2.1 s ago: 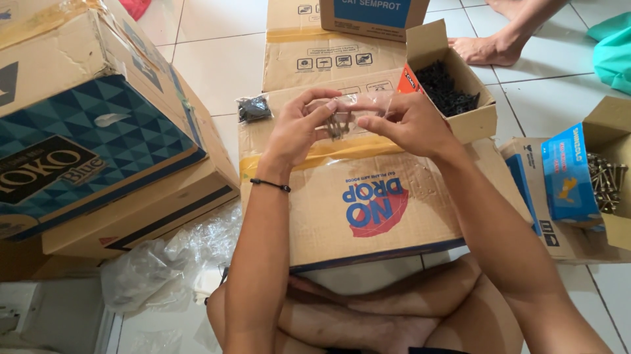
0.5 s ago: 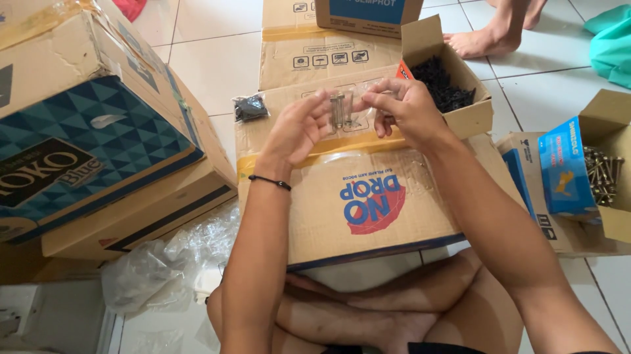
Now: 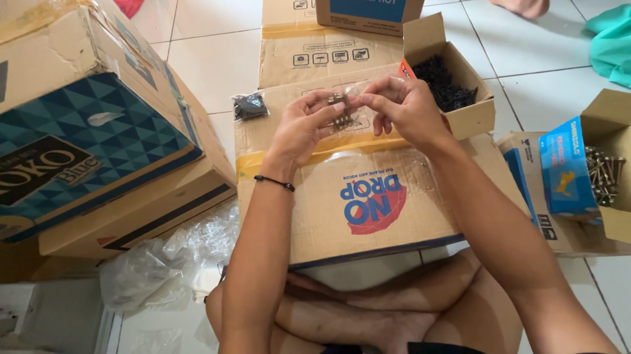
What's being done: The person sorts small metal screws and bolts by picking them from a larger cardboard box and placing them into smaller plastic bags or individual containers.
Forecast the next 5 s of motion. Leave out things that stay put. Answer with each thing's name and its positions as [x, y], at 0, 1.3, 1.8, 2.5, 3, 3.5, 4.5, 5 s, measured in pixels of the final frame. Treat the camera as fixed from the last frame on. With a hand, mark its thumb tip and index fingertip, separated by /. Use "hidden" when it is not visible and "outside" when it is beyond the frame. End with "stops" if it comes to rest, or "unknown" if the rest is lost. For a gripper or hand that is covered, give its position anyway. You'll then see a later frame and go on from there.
small clear plastic bag of screws: [342, 110] [334, 114] [332, 112] [328, 111] [326, 110] [324, 108] [345, 112] [348, 110]
long metal screw: hidden hidden hidden hidden [401, 65] [390, 78] [361, 110] hidden
left hand: [346, 107]/[342, 91] [328, 97]/[335, 91] [315, 83]/[336, 91] [313, 82]/[330, 89] [310, 81]/[327, 87] [309, 80]/[326, 86] [336, 90]/[343, 86] [349, 99]/[345, 82]
right hand: [362, 98]/[363, 98] [595, 176]/[605, 178] [594, 161]/[604, 168] [572, 55]/[608, 33] [408, 51]/[420, 46] [392, 67]/[403, 65] [372, 97]/[363, 83] [376, 100]/[368, 89]

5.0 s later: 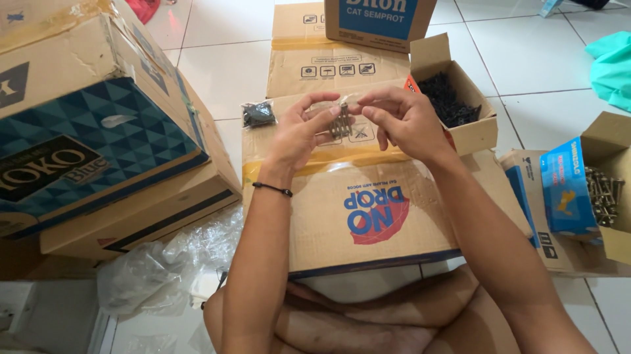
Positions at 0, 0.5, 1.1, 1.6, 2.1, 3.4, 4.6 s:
small clear plastic bag of screws: [341, 120] [333, 115] [343, 121] [348, 107] [352, 106] [346, 125] [350, 129]
left hand: [342, 109]/[339, 92] [345, 108]/[333, 90] [350, 113]/[341, 90] [359, 107]/[357, 108] [350, 101]/[346, 95] [348, 104]/[349, 100] [352, 117]/[345, 119]
right hand: [367, 111]/[360, 100] [376, 96]/[374, 87] [347, 132]/[348, 136] [352, 118]/[349, 123] [352, 116]/[351, 120] [352, 131]/[347, 126] [358, 129]/[350, 128]

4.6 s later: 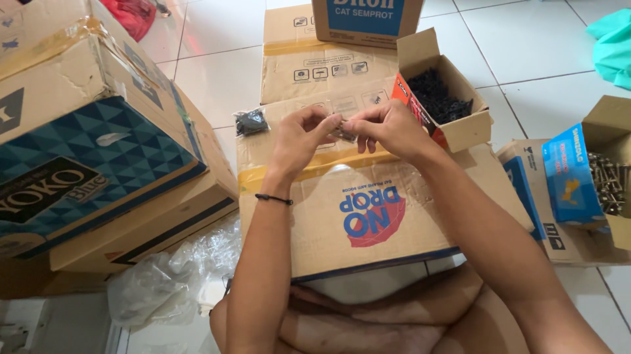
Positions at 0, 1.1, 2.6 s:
left hand: [343, 117]/[337, 119] [333, 108]/[334, 105] [339, 109]/[338, 102]

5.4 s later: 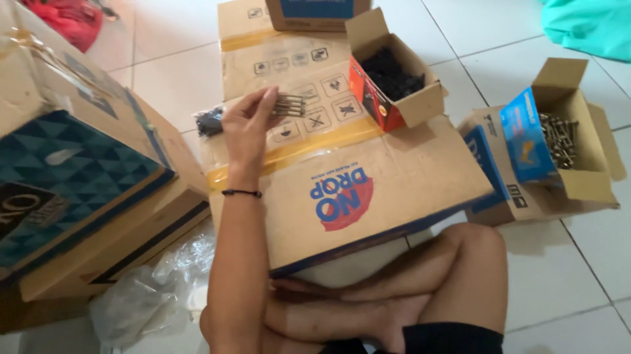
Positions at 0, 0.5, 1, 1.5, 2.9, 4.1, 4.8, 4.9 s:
small clear plastic bag of screws: [288, 105] [293, 106] [309, 113] [316, 122] [306, 127] [309, 130] [305, 126] [304, 126]
long metal screw: hidden hidden hidden [563, 109] [342, 83] [322, 124] [316, 121] [314, 120]
left hand: [274, 93]/[272, 88] [280, 96]/[281, 92] [296, 99]/[300, 95] [308, 107]/[313, 104] [304, 112]/[303, 105] [312, 118]/[314, 110] [306, 109]/[305, 98] [307, 108]/[305, 99]

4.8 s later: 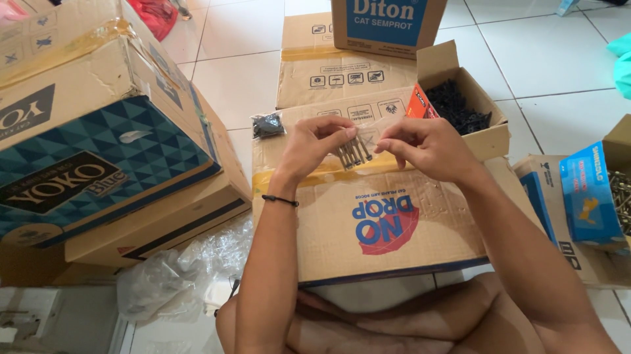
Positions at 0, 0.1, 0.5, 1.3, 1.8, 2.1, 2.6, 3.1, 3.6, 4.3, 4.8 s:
small clear plastic bag of screws: [353, 150] [352, 150] [349, 151] [348, 145] [349, 146] [348, 146] [346, 148] [352, 147] [355, 132] [350, 132] [343, 126]
left hand: [357, 134]/[357, 123] [357, 133]/[357, 124] [358, 129]/[357, 121] [351, 124]/[348, 117] [351, 126]/[348, 118] [352, 125]/[349, 118] [352, 127]/[350, 121] [361, 131]/[360, 115] [376, 132]/[375, 130] [350, 115]/[363, 111] [342, 111]/[356, 108]
right hand: [384, 144]/[377, 142] [383, 144]/[377, 142] [382, 142]/[377, 143] [366, 144]/[362, 147] [366, 149]/[365, 143] [363, 152]/[360, 154] [362, 160]/[359, 155] [358, 155]/[355, 148] [363, 144]/[360, 140] outside/[629, 133] [599, 203]/[614, 204]

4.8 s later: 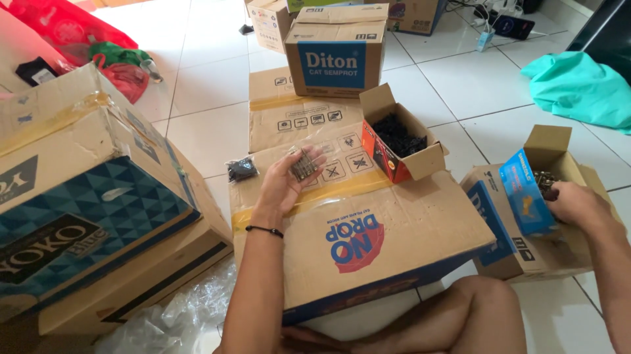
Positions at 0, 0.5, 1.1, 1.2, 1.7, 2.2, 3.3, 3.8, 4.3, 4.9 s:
long metal screw: hidden hidden hidden hidden [351, 121] [342, 135] [317, 156] hidden hidden hidden
left hand: [299, 153]/[312, 148] [299, 152]/[311, 148] [298, 154]/[310, 149] [301, 157]/[313, 149] [296, 160]/[307, 144] [295, 163]/[312, 145] [303, 159]/[318, 144] [295, 157]/[315, 143] [269, 139]/[307, 140] [272, 140]/[309, 143]
right hand: [539, 204]/[552, 204] [548, 203]/[556, 210] [482, 125]/[481, 113] [430, 125]/[427, 112] [358, 114]/[363, 104] [345, 130]/[351, 120] [330, 151]/[320, 140] [341, 143]/[338, 140] [558, 143]/[560, 147] [543, 199]/[556, 197]

